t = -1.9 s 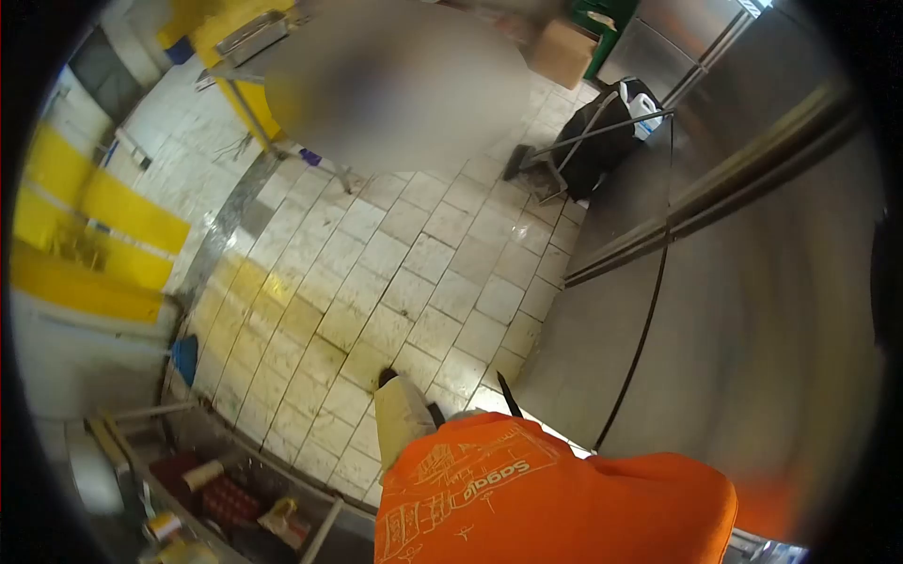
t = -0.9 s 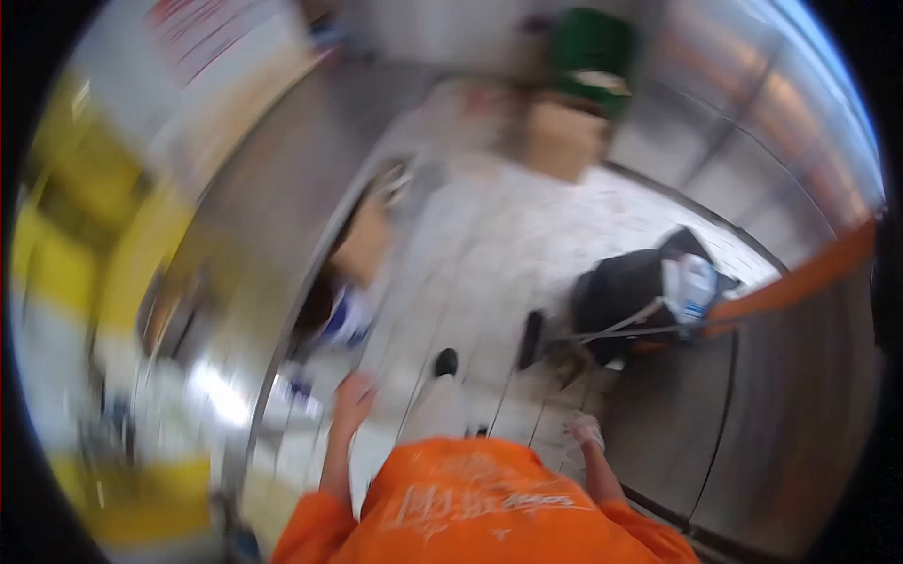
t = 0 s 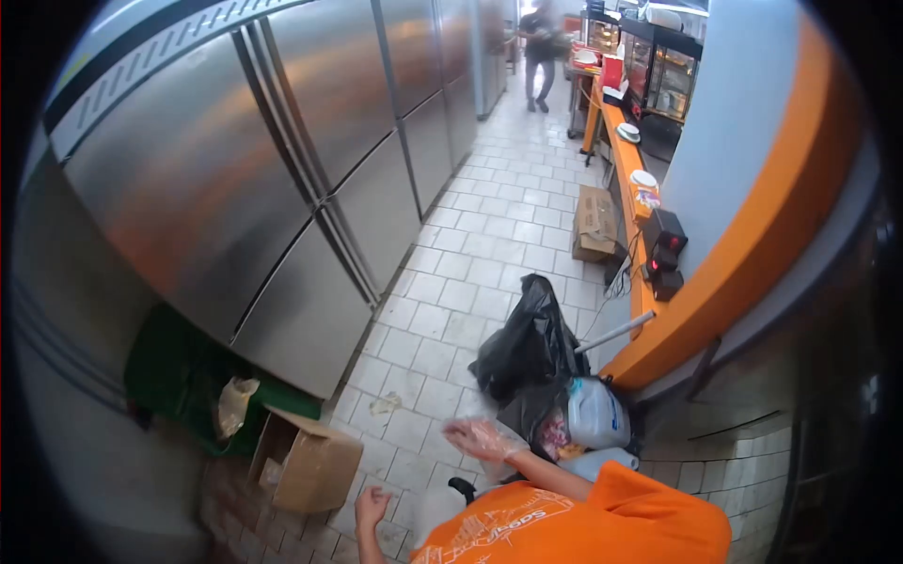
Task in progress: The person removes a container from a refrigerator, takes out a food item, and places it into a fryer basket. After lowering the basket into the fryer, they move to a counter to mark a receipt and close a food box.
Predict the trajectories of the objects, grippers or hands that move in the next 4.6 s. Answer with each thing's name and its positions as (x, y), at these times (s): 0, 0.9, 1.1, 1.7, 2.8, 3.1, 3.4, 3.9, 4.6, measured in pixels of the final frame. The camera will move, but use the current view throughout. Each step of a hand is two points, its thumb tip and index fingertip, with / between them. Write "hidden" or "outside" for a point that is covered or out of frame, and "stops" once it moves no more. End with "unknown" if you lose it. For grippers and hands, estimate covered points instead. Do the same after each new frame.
steel refrigerator door with paper sheet: (413, 49) (413, 49) (413, 49) (432, 41) (431, 48) (436, 57) (407, 74) hidden hidden
left hand: (390, 495)/(380, 490) (435, 154)/(433, 153) (430, 144)/(427, 143) (452, 62)/(444, 57) (459, 61)/(456, 64) (513, 80)/(505, 85) (505, 90)/(510, 101) (454, 95)/(449, 102) (518, 76)/(519, 78)
right hand: (455, 441)/(454, 432) (517, 292)/(521, 299) (516, 194)/(519, 200) (531, 153)/(534, 155) (558, 124)/(559, 126) (524, 114)/(522, 116) (491, 109)/(492, 112) (531, 116)/(532, 120) (607, 58)/(616, 61)

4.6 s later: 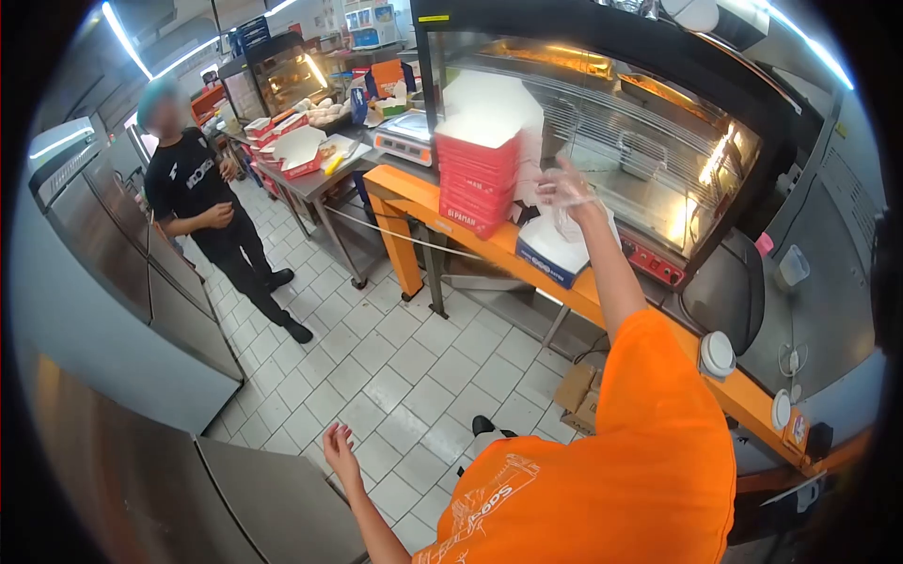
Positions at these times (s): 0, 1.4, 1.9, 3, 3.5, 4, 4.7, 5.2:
plain steel refrigerator door: (127, 472) (127, 472) (127, 472) (127, 472) (127, 472) (120, 448) (210, 283) (204, 362)
left hand: (337, 430)/(336, 424) (565, 99)/(552, 96) (472, 297)/(479, 302) outside outside outside outside outside
right hand: (548, 168)/(559, 156) (531, 305)/(532, 299) (507, 336)/(502, 334) outside outside outside outside outside

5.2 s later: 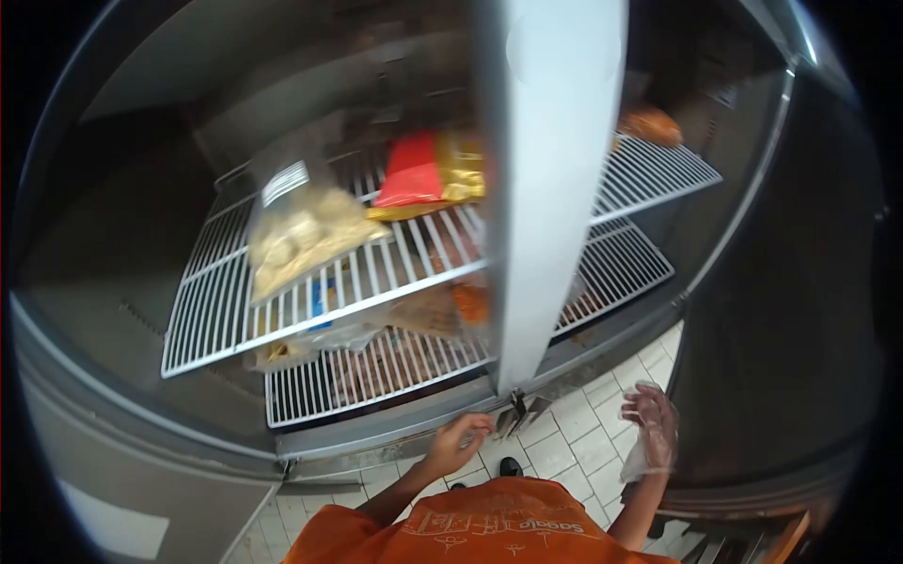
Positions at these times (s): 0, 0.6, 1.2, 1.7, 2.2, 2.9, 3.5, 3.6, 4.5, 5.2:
clear plastic food container with liner: (322, 331) (322, 331) (320, 335) (318, 346) (349, 387) (365, 385) (360, 389) (357, 390) (339, 393) (330, 389)
clear lid with blue label: (315, 321) (315, 321) (312, 328) (309, 338) (339, 386) (350, 383) (338, 384) (335, 385) (306, 388) (291, 385)
left hand: (484, 435)/(491, 425) (409, 421)/(414, 417) (325, 336)/(313, 327) (336, 373)/(326, 366) (370, 415)/(355, 402) (314, 367)/(314, 366) (363, 438)/(321, 408) (375, 438)/(322, 407) (373, 430)/(299, 411) (355, 424)/(300, 408)
right hand: (646, 398)/(641, 388) (595, 387)/(592, 371) (570, 397)/(567, 383) (571, 398)/(567, 384) (489, 402)/(488, 388) (408, 389)/(410, 380) (392, 390)/(399, 388) (388, 392)/(394, 392) (351, 411)/(362, 410) (354, 400)/(359, 405)

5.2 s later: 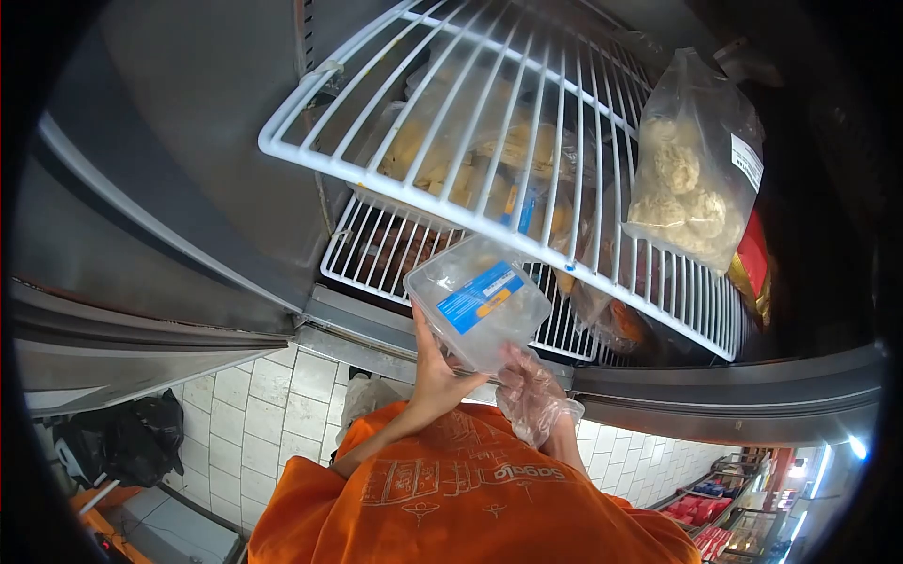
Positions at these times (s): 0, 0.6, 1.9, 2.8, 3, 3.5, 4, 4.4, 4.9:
clear plastic food container with liner: (477, 303) (465, 300) (476, 311) (469, 306) (476, 313) (456, 309) (446, 302) (449, 302) (458, 306)
clear lid with blue label: (480, 296) (467, 276) (417, 218) stops
left hand: (493, 370)/(416, 299) (473, 342)/(398, 275) (470, 317)/(482, 297) (454, 257)/(447, 250) (468, 289)/(460, 260) (427, 297)/(407, 271) (419, 309)/(387, 289) (418, 311)/(394, 293) (421, 306)/(399, 292)
right hand: (518, 349)/(506, 349) (515, 312)/(508, 314) (538, 276)/(542, 252) (498, 326)/(499, 314) (496, 319)/(508, 280) (477, 301)/(482, 278) (501, 266)/(484, 252) (469, 290)/(456, 269) (492, 283)/(487, 250)

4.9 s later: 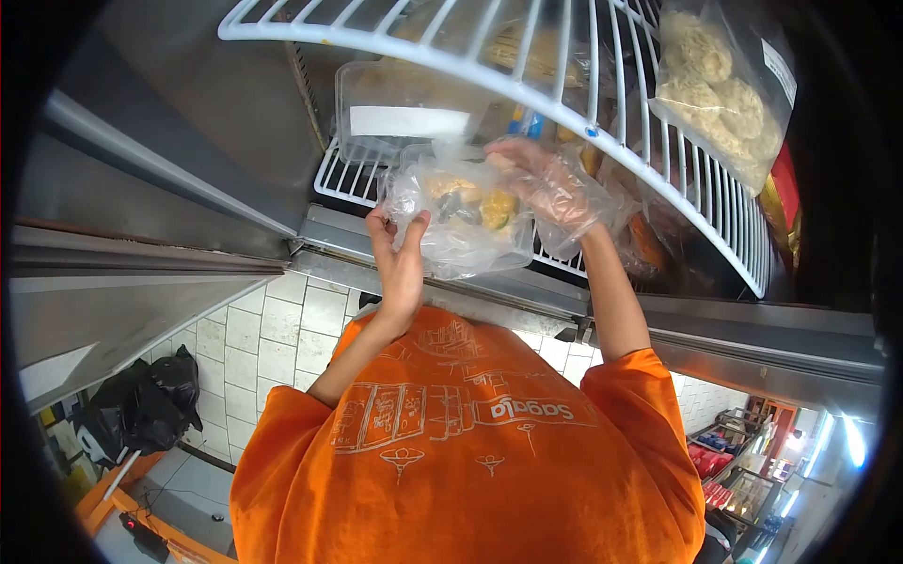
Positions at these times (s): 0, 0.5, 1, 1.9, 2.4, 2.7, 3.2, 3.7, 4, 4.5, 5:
clear plastic food container with liner: (463, 214) (458, 213) (458, 212) (454, 220) (453, 218) (455, 222) (461, 225) (528, 105) (534, 122) stops
clear lid with blue label: (409, 113) (409, 113) (409, 113) (409, 113) (409, 113) (409, 113) (409, 113) (409, 113) (409, 113) (468, 247) (562, 98)
pale wrapped food piece with green strip: hidden hidden hidden hidden (460, 214) (454, 222) (522, 170) (630, 284) (597, 291) (600, 299) (594, 324)
left hand: (421, 214)/(398, 202) (432, 214)/(399, 198) (424, 215)/(397, 200) (413, 233)/(400, 211) (410, 231)/(401, 213) (408, 230)/(395, 211) (414, 237)/(401, 210) (506, 105)/(477, 98) (493, 128)/(459, 96) (436, 240)/(421, 215) (538, 139)/(556, 111)
right hand: (500, 186)/(494, 151) (482, 199)/(470, 174) (470, 212)/(466, 167) (462, 219)/(462, 198) (463, 227)/(472, 187) (454, 234)/(452, 190) (515, 220)/(511, 158) (629, 315)/(628, 245) (590, 323)/(598, 256) (593, 328)/(599, 265) (596, 349)/(591, 292)

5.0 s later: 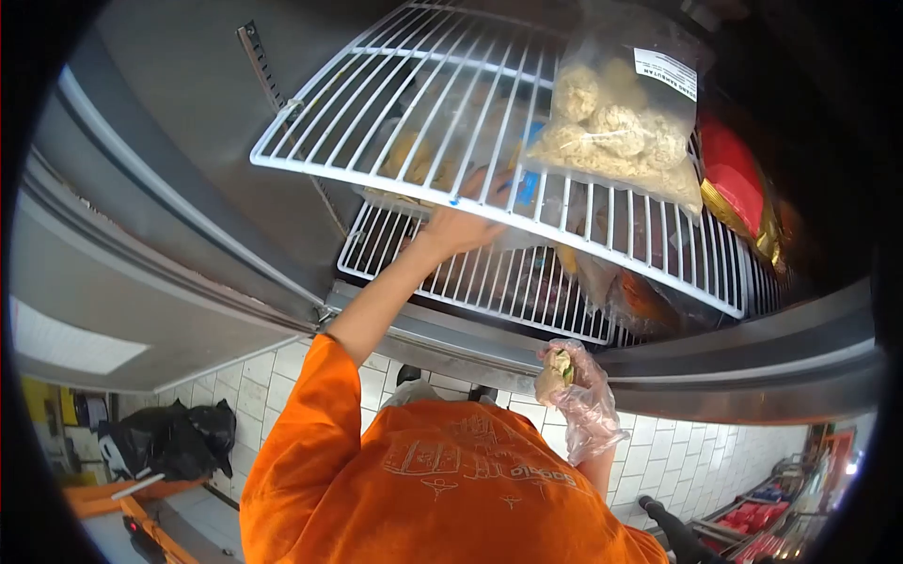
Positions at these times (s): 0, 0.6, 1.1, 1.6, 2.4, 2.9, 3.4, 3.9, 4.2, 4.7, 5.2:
steel refrigerator door with paper sheet: (120, 310) (120, 310) (120, 310) (120, 310) (121, 330) (122, 340) (564, 534) (398, 429) (398, 429) hidden hidden
clear lid with blue label: (515, 176) (493, 229) (479, 273) hidden hidden hidden hidden hidden hidden hidden hidden
pale wrapped food piece with green strip: (556, 374) (503, 413) (448, 483) (487, 438) (472, 518) (464, 555) outside (336, 545) (163, 469) (98, 362) (75, 340)
left hand: (505, 216)/(516, 189) (395, 323)/(375, 302) (436, 253)/(418, 241) (417, 198)/(392, 173) unknown
right hand: (553, 395)/(557, 346) (512, 432)/(493, 390) (445, 502)/(448, 461) (490, 455)/(483, 415) unknown

